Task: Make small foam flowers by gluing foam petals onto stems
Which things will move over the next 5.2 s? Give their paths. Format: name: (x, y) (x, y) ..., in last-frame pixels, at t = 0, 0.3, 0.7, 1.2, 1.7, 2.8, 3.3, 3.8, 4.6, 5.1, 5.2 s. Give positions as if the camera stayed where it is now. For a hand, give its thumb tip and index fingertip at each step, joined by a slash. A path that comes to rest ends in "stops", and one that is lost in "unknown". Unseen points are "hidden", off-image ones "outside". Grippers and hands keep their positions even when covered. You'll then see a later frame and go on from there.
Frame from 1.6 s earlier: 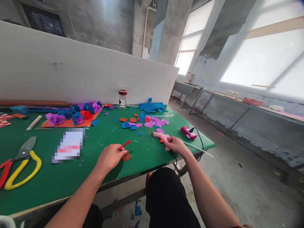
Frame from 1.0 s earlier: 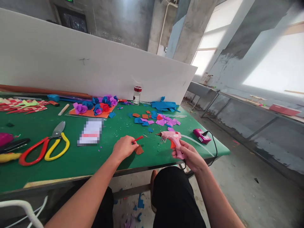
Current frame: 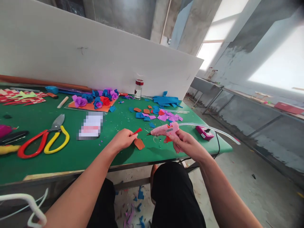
pink hot glue gun: (167, 131) (162, 135) (155, 139) stops
left hand: (137, 135)/(132, 143) (137, 141)/(135, 143) stops
right hand: (170, 136)/(167, 138) (166, 140)/(164, 145) (161, 145)/(159, 146) (159, 147)/(160, 149) (159, 145)/(163, 151) (160, 144)/(168, 149) (158, 145)/(167, 150) (158, 145)/(163, 151) stops

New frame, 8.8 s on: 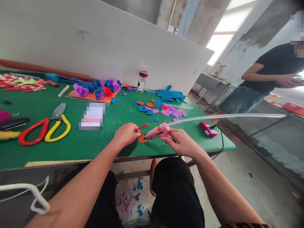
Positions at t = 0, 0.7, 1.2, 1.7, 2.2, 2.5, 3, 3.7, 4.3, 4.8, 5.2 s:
pink hot glue gun: (159, 132) (157, 133) (154, 134) (162, 131) (159, 132) (159, 132) (171, 125) (191, 126) (187, 126) (192, 131) (192, 131)
stem with red foam bud: (143, 127) (142, 128) (143, 127) (142, 127) (142, 127) (142, 127) (141, 125) (139, 124) (136, 124) (137, 127) (135, 116)
orange-brown foam petal: (142, 139) (141, 138) (141, 138) (142, 138) (142, 138) (142, 138) (141, 137) (140, 136) (140, 139) (140, 141) (156, 126)
left hand: (138, 135)/(138, 136) (138, 134)/(138, 136) (138, 135)/(138, 136) (138, 135)/(138, 136) (138, 135)/(138, 136) (138, 135)/(139, 136) (139, 133)/(138, 135) (140, 133)/(136, 135) (140, 135)/(135, 136) (141, 137)/(136, 140) (137, 125)/(138, 127)
right hand: (162, 137)/(167, 142) (161, 139)/(166, 144) (159, 139)/(165, 145) (166, 137)/(170, 141) (162, 138)/(165, 142) (162, 138)/(163, 140) (171, 129)/(169, 128) (187, 127)/(189, 131) (185, 122)/(183, 126) (144, 141)/(142, 146) (160, 127)/(156, 129)

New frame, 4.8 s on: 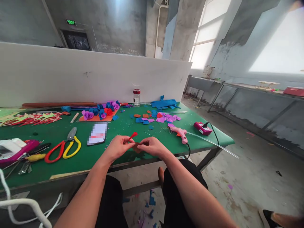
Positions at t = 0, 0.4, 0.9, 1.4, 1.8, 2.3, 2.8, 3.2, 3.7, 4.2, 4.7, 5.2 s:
stem with red foam bud: (133, 136) (128, 127) (130, 132) (134, 131) (132, 130) (139, 134) stops
orange-brown foam petal: (136, 148) (148, 133) (143, 132) (143, 132) (142, 131) (144, 133) (143, 133) (143, 134) (143, 134) (142, 134) stops
left hand: (136, 144)/(134, 148) (130, 134)/(133, 136) (131, 138)/(129, 141) (135, 140)/(133, 141) (136, 141)/(135, 141) (140, 142)/(138, 143) stops
right hand: (140, 148)/(139, 152) (151, 133)/(148, 136) (147, 132)/(144, 136) (147, 132)/(143, 135) (146, 132)/(143, 136) (147, 133)/(143, 139) (146, 133)/(141, 138) (146, 133)/(142, 139) (145, 134)/(141, 138) (143, 135)/(140, 136) (142, 135)/(140, 135) (137, 140)/(136, 140)

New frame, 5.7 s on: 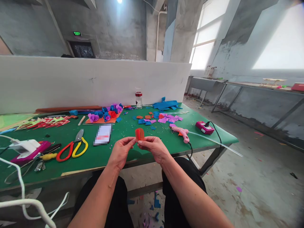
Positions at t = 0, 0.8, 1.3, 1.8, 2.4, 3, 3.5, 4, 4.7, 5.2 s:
stem with red foam bud: (138, 135) (137, 136) (136, 136) (135, 135) (134, 135) (135, 133) (132, 134) stops
orange-brown foam petal: (141, 134) (140, 135) (138, 136) (137, 135) (136, 134) (137, 132) (135, 134) stops
left hand: (137, 139)/(138, 139) (138, 140)/(137, 140) (138, 140)/(137, 139) (137, 139)/(136, 138) (137, 138)/(136, 140) (132, 136)/(133, 135) (135, 139)/(135, 139) (136, 139)/(135, 138) (137, 139)/(135, 140) (137, 140)/(135, 141)
right hand: (139, 142)/(138, 142) (138, 144)/(138, 145) (137, 144)/(137, 145) (137, 141)/(137, 143) (136, 141)/(136, 143) (136, 141)/(137, 141) (134, 143)/(136, 144) (135, 144)/(136, 144) (134, 144)/(135, 145) (133, 146)/(133, 146)

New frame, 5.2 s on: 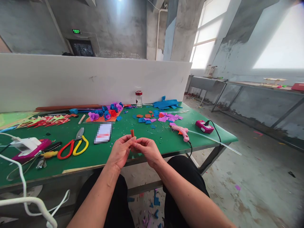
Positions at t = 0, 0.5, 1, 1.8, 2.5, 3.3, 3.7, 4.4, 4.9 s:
stem with red foam bud: (133, 134) (135, 133) (134, 133) (135, 135) (138, 135) (142, 139) (143, 139) (142, 138) (138, 136)
orange-brown foam petal: (133, 132) (136, 132) (134, 132) (136, 134) (138, 133) (142, 137) (144, 138) (142, 137) (138, 134)
left hand: (137, 138)/(134, 139) (136, 138)/(137, 138) (136, 138)/(135, 139) (137, 139)/(133, 140) (139, 141)/(138, 140) (140, 142)/(142, 142) (142, 143)/(143, 142) (142, 143)/(142, 143) (141, 141)/(140, 142)
right hand: (133, 144)/(133, 144) (135, 142)/(135, 143) (134, 143)/(134, 144) (133, 143)/(132, 142) (135, 143)/(135, 144) (140, 144)/(140, 139) (140, 142)/(140, 141) (144, 138)/(142, 133) (142, 138)/(141, 136)

